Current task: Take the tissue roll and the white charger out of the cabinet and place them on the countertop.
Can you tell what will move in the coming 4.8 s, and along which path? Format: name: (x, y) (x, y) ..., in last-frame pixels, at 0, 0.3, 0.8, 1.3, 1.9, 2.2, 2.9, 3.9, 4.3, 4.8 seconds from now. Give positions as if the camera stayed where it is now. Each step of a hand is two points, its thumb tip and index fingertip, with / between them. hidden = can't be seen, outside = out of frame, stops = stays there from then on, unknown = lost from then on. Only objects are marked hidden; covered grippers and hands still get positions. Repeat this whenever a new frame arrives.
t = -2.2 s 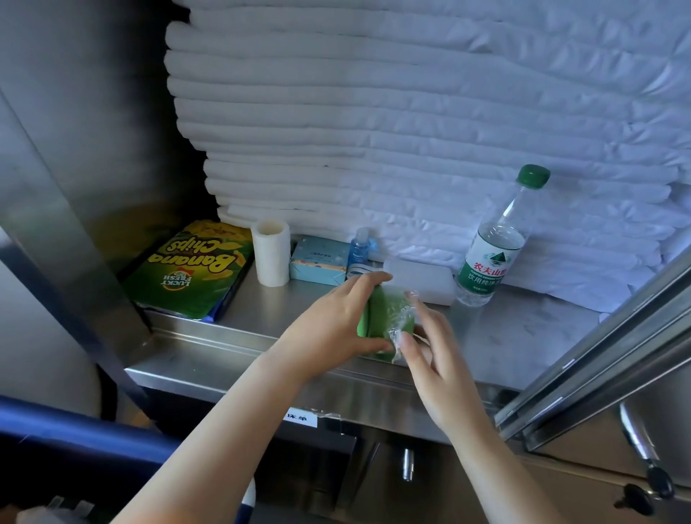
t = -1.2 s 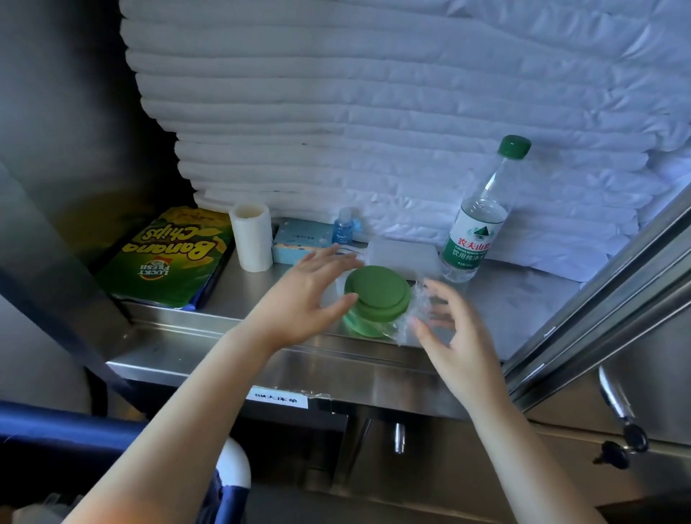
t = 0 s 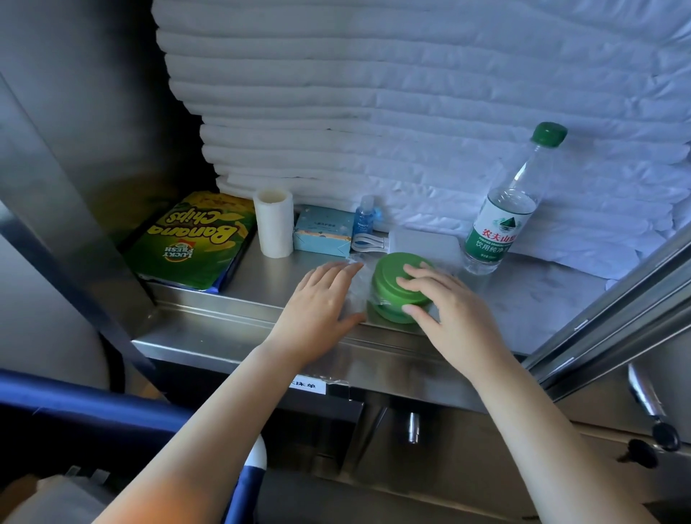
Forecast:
green lidded bowl with plastic wrap: (401, 287) (405, 291) (396, 291) (395, 287) (402, 290) (401, 289) (389, 294) (263, 265) (257, 264) (255, 264)
left hand: (360, 315)/(357, 265) (363, 304)/(361, 292) (385, 280)/(382, 280) (394, 273)/(395, 245) (398, 302)/(391, 263) (380, 278)/(385, 270) (377, 299)/(386, 279) (239, 255)/(250, 246) (236, 252)/(240, 237) (362, 322)/(352, 299)
right hand: (406, 308)/(399, 283) (412, 315)/(409, 295) (404, 313)/(402, 300) (392, 299)/(401, 286) (408, 303)/(404, 282) (412, 303)/(408, 290) (400, 310)/(405, 300) (279, 267)/(275, 263) (281, 274)/(273, 245) (386, 319)/(391, 296)

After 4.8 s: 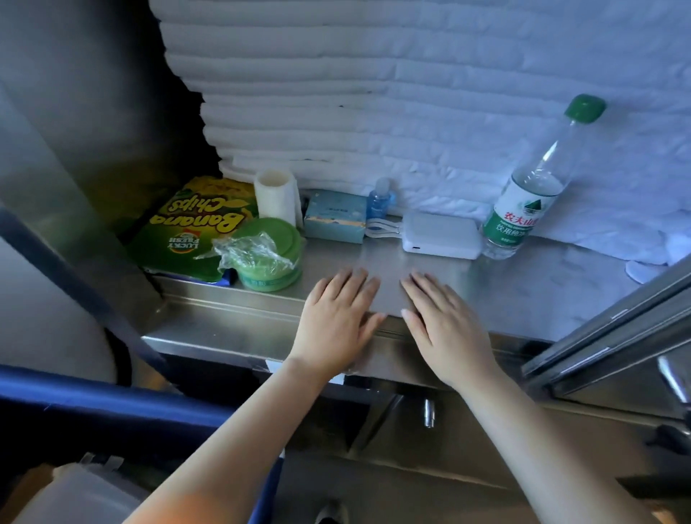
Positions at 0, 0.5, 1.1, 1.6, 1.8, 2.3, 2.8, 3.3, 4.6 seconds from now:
left hand: (380, 312)/(368, 287) (436, 348)/(421, 328) unknown
right hand: (405, 308)/(408, 284) (464, 386)/(468, 350) unknown

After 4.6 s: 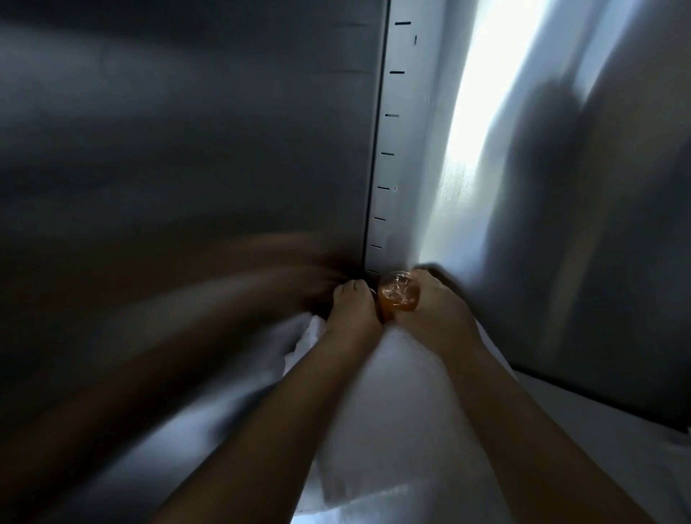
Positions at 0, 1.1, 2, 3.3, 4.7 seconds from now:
yellow juice bottle: (370, 294) (397, 245) (407, 318) (309, 425) hidden
orange juice bottle: (398, 295) (473, 249) (464, 289) (512, 437) hidden
left hand: (377, 308)/(363, 287) (417, 238)/(369, 165) (422, 315)/(373, 251) (352, 484)/(294, 364) unknown
right hand: (393, 298)/(401, 284) (476, 241)/(528, 199) (463, 309)/(492, 273) (511, 486)/(549, 442) unknown

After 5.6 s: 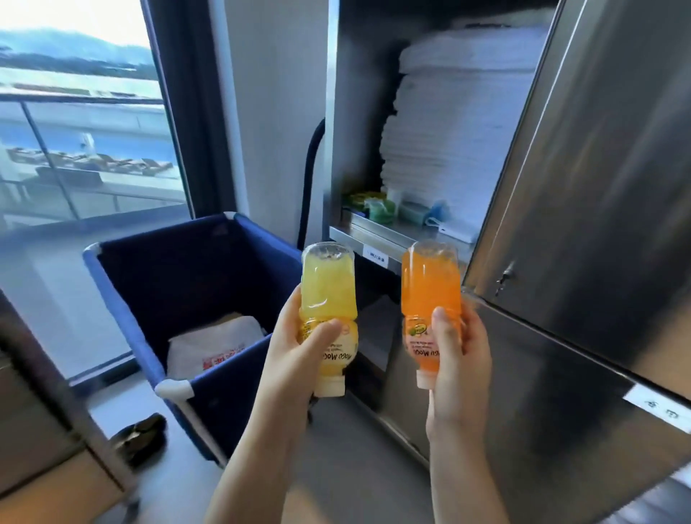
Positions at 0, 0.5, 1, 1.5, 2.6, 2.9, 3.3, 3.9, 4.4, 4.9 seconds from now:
yellow juice bottle: (328, 313) (381, 226) (399, 201) (402, 189) (407, 187) (408, 196) (410, 205) (416, 212) (417, 220) (416, 211)
orange juice bottle: (432, 308) (440, 223) (444, 202) (439, 197) (435, 187) (432, 204) (437, 210) (438, 214) (441, 220) (441, 219)
left hand: (342, 327)/(332, 285) (393, 229)/(380, 207) (408, 200)/(394, 186) (404, 187)/(405, 178) (409, 190)/(403, 169) (413, 195)/(406, 175) (416, 203)/(413, 180) (418, 219)/(414, 191) (410, 231)/(406, 220) (418, 228)/(405, 198)
right hand: (437, 311)/(441, 293) (447, 218)/(450, 219) (449, 199)/(449, 202) (443, 196)/(446, 200) (427, 199)/(448, 186) (428, 205)/(445, 192) (435, 210)/(452, 197) (434, 218)/(458, 205) (433, 233)/(453, 223) (434, 233)/(450, 222)

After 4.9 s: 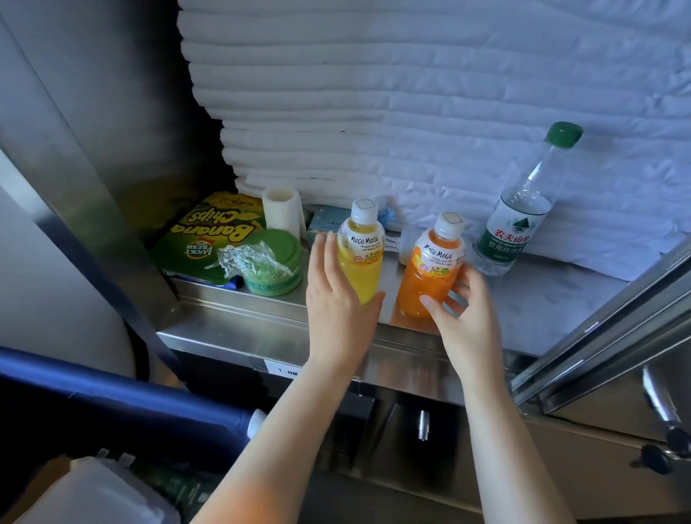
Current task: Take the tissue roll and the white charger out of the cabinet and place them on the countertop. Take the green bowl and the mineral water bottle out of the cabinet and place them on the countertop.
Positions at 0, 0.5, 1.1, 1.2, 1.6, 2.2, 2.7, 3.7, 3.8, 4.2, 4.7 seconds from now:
yellow juice bottle: (361, 254) (327, 225) (320, 230) (320, 230) (320, 230) (320, 230) (320, 230) hidden hidden hidden hidden
orange juice bottle: (431, 268) (425, 264) (421, 261) (420, 261) (382, 244) (364, 236) (364, 236) hidden hidden hidden hidden
left hand: (380, 294)/(327, 236) (337, 249)/(306, 200) (367, 303)/(362, 275) (363, 322)/(359, 298) (363, 327)/(358, 295) (361, 328)/(358, 294) (356, 333)/(359, 298) unknown
right hand: (420, 297)/(448, 264) (417, 294)/(441, 263) (414, 294)/(435, 259) (414, 293)/(435, 257) (382, 275)/(394, 238) (372, 278)/(389, 247) (383, 316)/(389, 291) unknown

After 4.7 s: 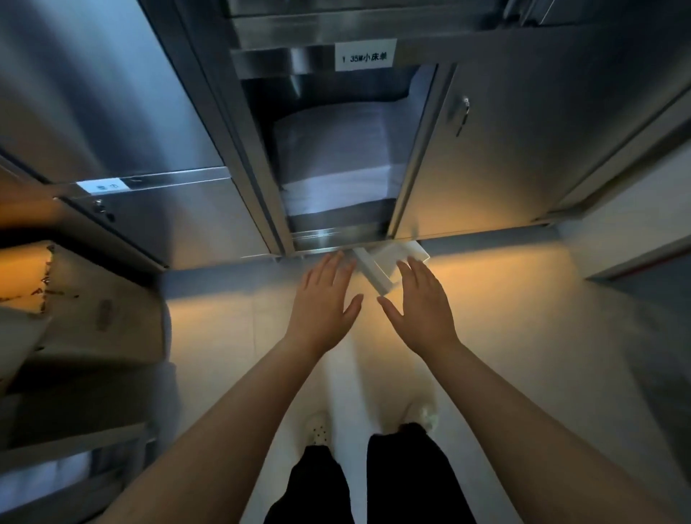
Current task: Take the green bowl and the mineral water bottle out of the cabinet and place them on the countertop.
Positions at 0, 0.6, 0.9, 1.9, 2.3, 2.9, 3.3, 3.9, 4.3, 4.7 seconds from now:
white open box: (390, 264) (390, 264) (390, 264) (390, 279) (388, 279) (402, 249) (409, 188) outside hidden hidden
left hand: (361, 292)/(353, 257) (390, 274)/(384, 259) (387, 280)/(387, 267) (371, 295)/(372, 287) (368, 288)/(367, 286) (369, 278)/(366, 273) (369, 253)/(362, 246) outside unknown
right hand: (380, 292)/(401, 259) (398, 272)/(409, 254) (390, 280)/(397, 266) (399, 306)/(404, 301) (403, 303)/(408, 301) (429, 287)/(441, 283) (460, 234)/(477, 229) (399, 436)/(397, 360) unknown

